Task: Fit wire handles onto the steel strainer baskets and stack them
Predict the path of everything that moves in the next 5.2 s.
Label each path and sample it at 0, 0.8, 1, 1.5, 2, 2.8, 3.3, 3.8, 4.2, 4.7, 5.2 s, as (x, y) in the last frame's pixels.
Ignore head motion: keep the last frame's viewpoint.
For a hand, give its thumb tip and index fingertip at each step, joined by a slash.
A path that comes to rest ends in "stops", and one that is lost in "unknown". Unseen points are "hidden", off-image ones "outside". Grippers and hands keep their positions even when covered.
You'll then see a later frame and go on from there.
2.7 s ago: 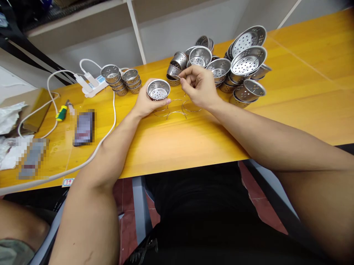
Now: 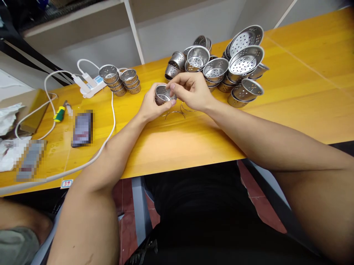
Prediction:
small perforated steel basket: (164, 94) (162, 95) (163, 94) (162, 93) (162, 93) (177, 88) stops
small perforated steel basket: (128, 76) (128, 76) (128, 76) (128, 76) (128, 76) (133, 78) (135, 79) (140, 85) (138, 82) (152, 86) (152, 86)
small perforated steel basket: (132, 85) (132, 85) (132, 85) (132, 85) (132, 85) (136, 86) (139, 87) (144, 94) (138, 89) stops
small perforated steel basket: (134, 90) (134, 90) (134, 90) (134, 90) (134, 90) (138, 92) (141, 94) (145, 99) (141, 97) stops
thin curved wire handle: (187, 110) (187, 110) (187, 110) (187, 110) (187, 110) (187, 110) (187, 110) (187, 110) (184, 111) (169, 120) (166, 121)
thin curved wire handle: (175, 112) (175, 112) (175, 112) (175, 112) (175, 112) (175, 112) (175, 112) (175, 112) (175, 112) (163, 120) (164, 123)
left hand: (174, 106)/(168, 89) (174, 107)/(167, 88) (173, 105)/(166, 86) (171, 107)/(166, 83) (173, 102)/(165, 83) unknown
right hand: (162, 88)/(168, 89) (163, 101)/(170, 95) (165, 93)/(167, 88) (170, 104)/(162, 99) (166, 104)/(159, 100) (175, 93)/(175, 92) (172, 93)/(173, 92) (175, 98)/(173, 98) (183, 109)/(179, 112) (175, 117)/(174, 119) (166, 120)/(159, 122)

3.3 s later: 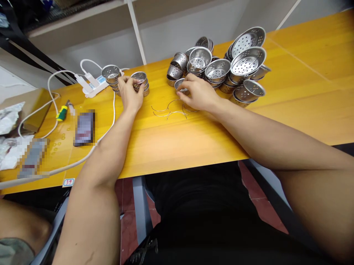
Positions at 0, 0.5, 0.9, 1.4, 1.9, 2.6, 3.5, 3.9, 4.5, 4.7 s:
small perforated steel basket: (139, 79) (143, 85) (142, 82) (155, 85) (156, 86) (154, 85) (157, 84) (161, 88) (164, 91) (166, 91)
small perforated steel basket: (143, 87) (148, 94) (145, 87) stops
thin curved wire handle: (190, 110) (190, 110) (187, 111) (172, 120) (169, 121) (167, 114) (180, 86) (179, 81) (179, 80) (177, 83)
thin curved wire handle: (176, 113) (176, 113) (176, 113) (165, 120) (167, 122) (174, 122) stops
left hand: (148, 82)/(136, 84) (152, 86)/(138, 80) (152, 86)/(136, 73) (165, 95)/(151, 75) (164, 95)/(151, 75) (166, 94)/(151, 76) (168, 94)/(155, 74) (171, 98)/(159, 80) (175, 103)/(164, 82) (175, 103)/(165, 83)
right hand: (175, 93)/(175, 92) (178, 98)/(175, 98) (185, 108)/(181, 112) (177, 117)/(177, 119) (169, 119)/(162, 122) (168, 117)/(169, 119) (174, 86)/(173, 86) (175, 82)/(174, 81) stops

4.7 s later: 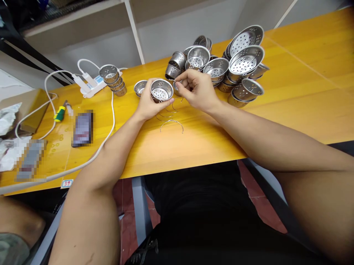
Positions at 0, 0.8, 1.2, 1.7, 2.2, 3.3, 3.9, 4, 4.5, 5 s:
small perforated steel basket: (161, 91) (168, 95) (168, 95) (163, 93) (165, 94) (165, 94) (162, 91) (161, 90) (160, 86) (163, 87)
thin curved wire handle: (174, 82) (174, 87) (174, 88) (168, 92) (168, 95) (167, 95) (169, 89) hidden hidden hidden
left hand: (172, 103)/(162, 83) (175, 116)/(167, 84) (175, 116)/(167, 83) (170, 110)/(167, 85) (174, 108)/(168, 87) (173, 109)/(168, 85) (172, 105)/(164, 80) (171, 104)/(162, 77) (169, 98)/(160, 77) (172, 101)/(162, 79)
right hand: (169, 82)/(172, 84) (164, 91)/(173, 89) (165, 91)/(173, 90) (167, 101)/(171, 92) (162, 100)/(174, 91) (163, 103)/(174, 94) (162, 97)/(170, 86) (162, 98)/(168, 87) (168, 99)/(162, 89) (170, 101)/(161, 91)

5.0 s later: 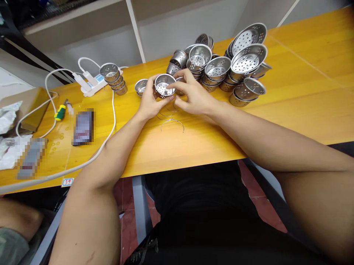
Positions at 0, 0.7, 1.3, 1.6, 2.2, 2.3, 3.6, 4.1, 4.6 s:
small perforated steel basket: (165, 85) (180, 78) (178, 80) (181, 79) stops
small perforated steel basket: (141, 87) (141, 87) (145, 87) (146, 87) (158, 87) (160, 87) (160, 84) (170, 88) (170, 88)
thin curved wire handle: (175, 105) (175, 105) (175, 105) (177, 108) (182, 114) (181, 115) (179, 83) (175, 80) (175, 81)
left hand: (173, 100)/(163, 78) (161, 87)/(147, 74) (153, 92)/(137, 78) (155, 95)/(140, 81) (169, 96)/(154, 75) (171, 96)/(156, 77) (167, 97)/(156, 75) (174, 105)/(165, 76) (175, 108)/(165, 76)
right hand: (172, 99)/(162, 89) (179, 87)/(175, 87) (176, 94)/(169, 88) unknown

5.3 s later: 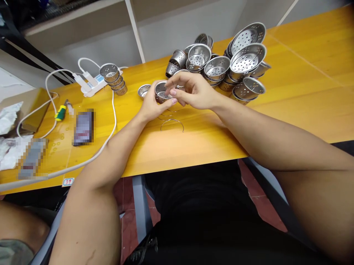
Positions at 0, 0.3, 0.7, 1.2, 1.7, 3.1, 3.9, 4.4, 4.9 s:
small perforated steel basket: (163, 91) (166, 91) (165, 91) (164, 89) (163, 89) (179, 74) stops
thin curved wire handle: (169, 91) (169, 92) (168, 92) (174, 85) hidden hidden hidden hidden hidden
thin curved wire handle: (172, 121) (172, 121) (172, 121) (172, 121) (172, 121) (172, 121) (171, 123) (165, 115) (163, 112)
thin curved wire handle: (162, 118) (162, 118) (162, 118) (162, 118) (162, 118) (162, 118) (162, 118) (175, 121) (175, 117)
left hand: (173, 105)/(169, 85) (176, 106)/(170, 84) (175, 105)/(170, 83) (174, 102)/(167, 79) (172, 101)/(166, 78) (156, 96)/(144, 77) (154, 96)/(141, 79) (153, 99)/(143, 82) (157, 94)/(145, 77)
right hand: (168, 94)/(169, 90) (166, 94)/(174, 90) (164, 96)/(175, 90) (169, 90)/(172, 83) (169, 97)/(165, 94) (177, 84)/(177, 88) (167, 127)/(167, 113) (172, 114)/(172, 118) (171, 112)/(171, 113)

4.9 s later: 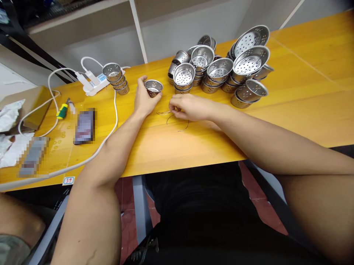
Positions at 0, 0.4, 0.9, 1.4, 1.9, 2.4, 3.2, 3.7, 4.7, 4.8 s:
small perforated steel basket: (153, 88) (155, 86) (156, 84) (157, 89) (164, 92) (168, 92) (174, 94) stops
thin curved wire handle: (166, 112) (168, 110) (168, 96) (175, 86) (178, 84) (177, 84) (178, 87) (173, 93) (173, 96) (172, 96)
left hand: (160, 94)/(148, 77) (162, 94)/(149, 75) (168, 92)/(150, 73) (169, 96)/(154, 75) (172, 101)/(162, 80) (173, 104)/(163, 83) (180, 110)/(169, 84) (172, 107)/(169, 86) (177, 108)/(170, 88) (176, 107)/(170, 88)
right hand: (174, 112)/(174, 114) (173, 110)/(173, 112) (170, 97)/(165, 98) (170, 92)/(173, 91) (170, 89)/(174, 85) (168, 89)/(175, 87) (168, 89)/(177, 88) (174, 98)/(175, 93) (169, 102)/(178, 94) (169, 102)/(176, 93)

